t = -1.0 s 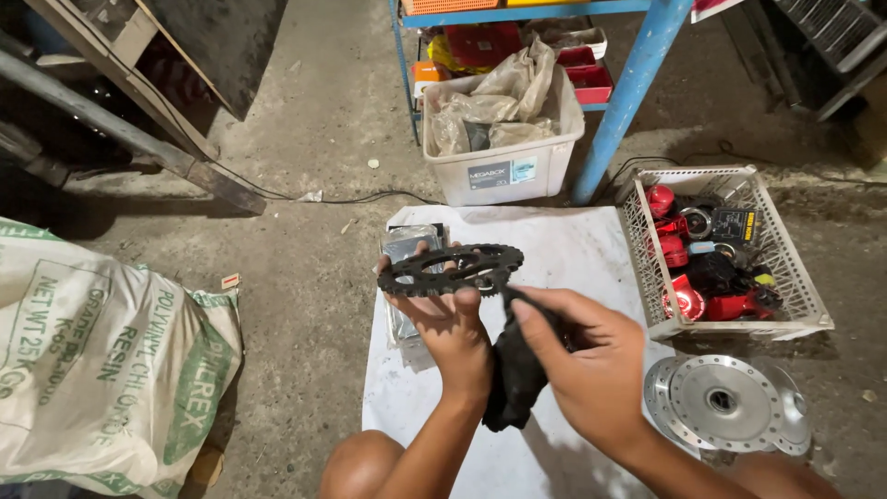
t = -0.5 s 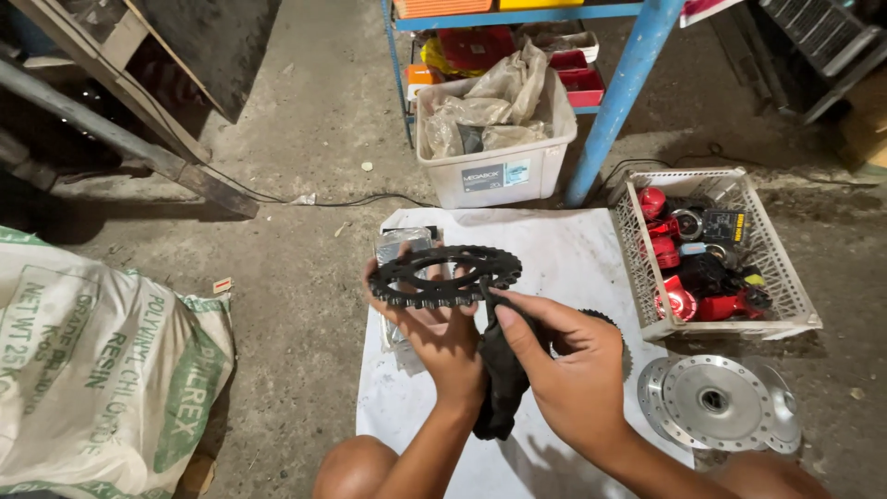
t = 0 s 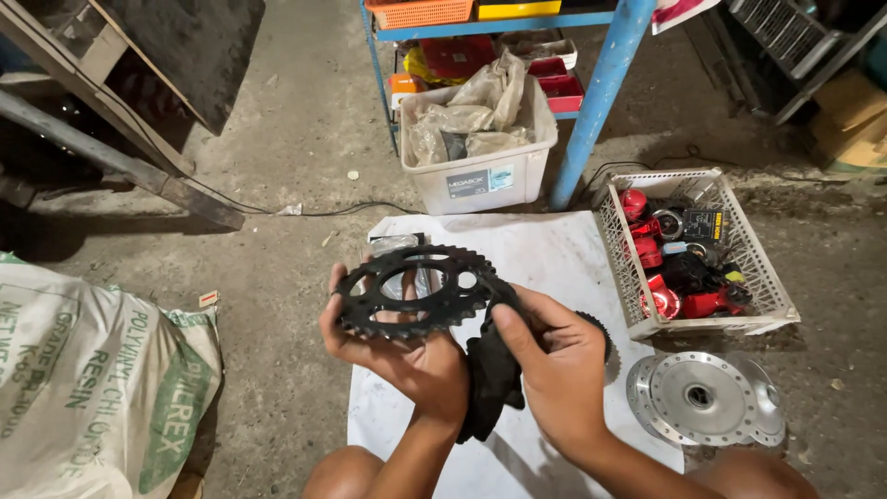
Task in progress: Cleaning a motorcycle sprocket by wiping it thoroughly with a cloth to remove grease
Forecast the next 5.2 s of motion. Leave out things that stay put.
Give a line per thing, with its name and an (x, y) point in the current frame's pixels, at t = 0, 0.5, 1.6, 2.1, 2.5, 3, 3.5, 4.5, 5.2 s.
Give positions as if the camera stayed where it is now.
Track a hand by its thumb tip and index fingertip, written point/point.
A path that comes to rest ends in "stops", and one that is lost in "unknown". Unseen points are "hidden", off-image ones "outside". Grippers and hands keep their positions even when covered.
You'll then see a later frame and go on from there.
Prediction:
large black motorcycle sprocket: (414, 290) (417, 290) (436, 279) (454, 299) (486, 316) (503, 327) (509, 338) (503, 317) (515, 326)
black cleaning cloth: (491, 367) (492, 370) (492, 382) (521, 386) (517, 361) (533, 344) (484, 304) (500, 261) (474, 250)
left hand: (392, 307)/(346, 297) (425, 305)/(329, 301) (442, 279)/(409, 239) (436, 271)/(429, 233) (484, 288)/(495, 250) (480, 275)/(506, 251) (453, 261)/(480, 250) (431, 274)/(509, 278) (455, 290)/(519, 276)
right hand: (499, 319)/(492, 289) (496, 326)/(505, 285) (486, 328)/(486, 304) (495, 332)/(485, 308) (501, 309)/(493, 290) (529, 256)/(520, 235) (500, 273)/(498, 244) (527, 283)/(519, 222) (525, 269)/(519, 238)

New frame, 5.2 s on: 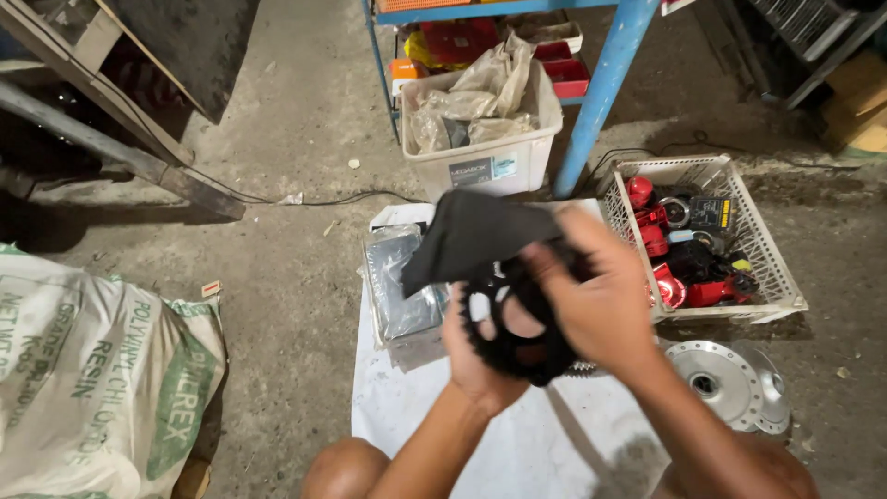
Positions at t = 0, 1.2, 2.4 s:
large black motorcycle sprocket: (520, 316) (514, 313) (444, 280)
black cleaning cloth: (478, 238) (520, 262) (532, 260)
left hand: (459, 280)/(524, 265) (450, 268)/(504, 269) (381, 258)/(434, 244)
right hand: (530, 258)/(525, 227) (528, 243)/(528, 218) (558, 264)/(543, 223)

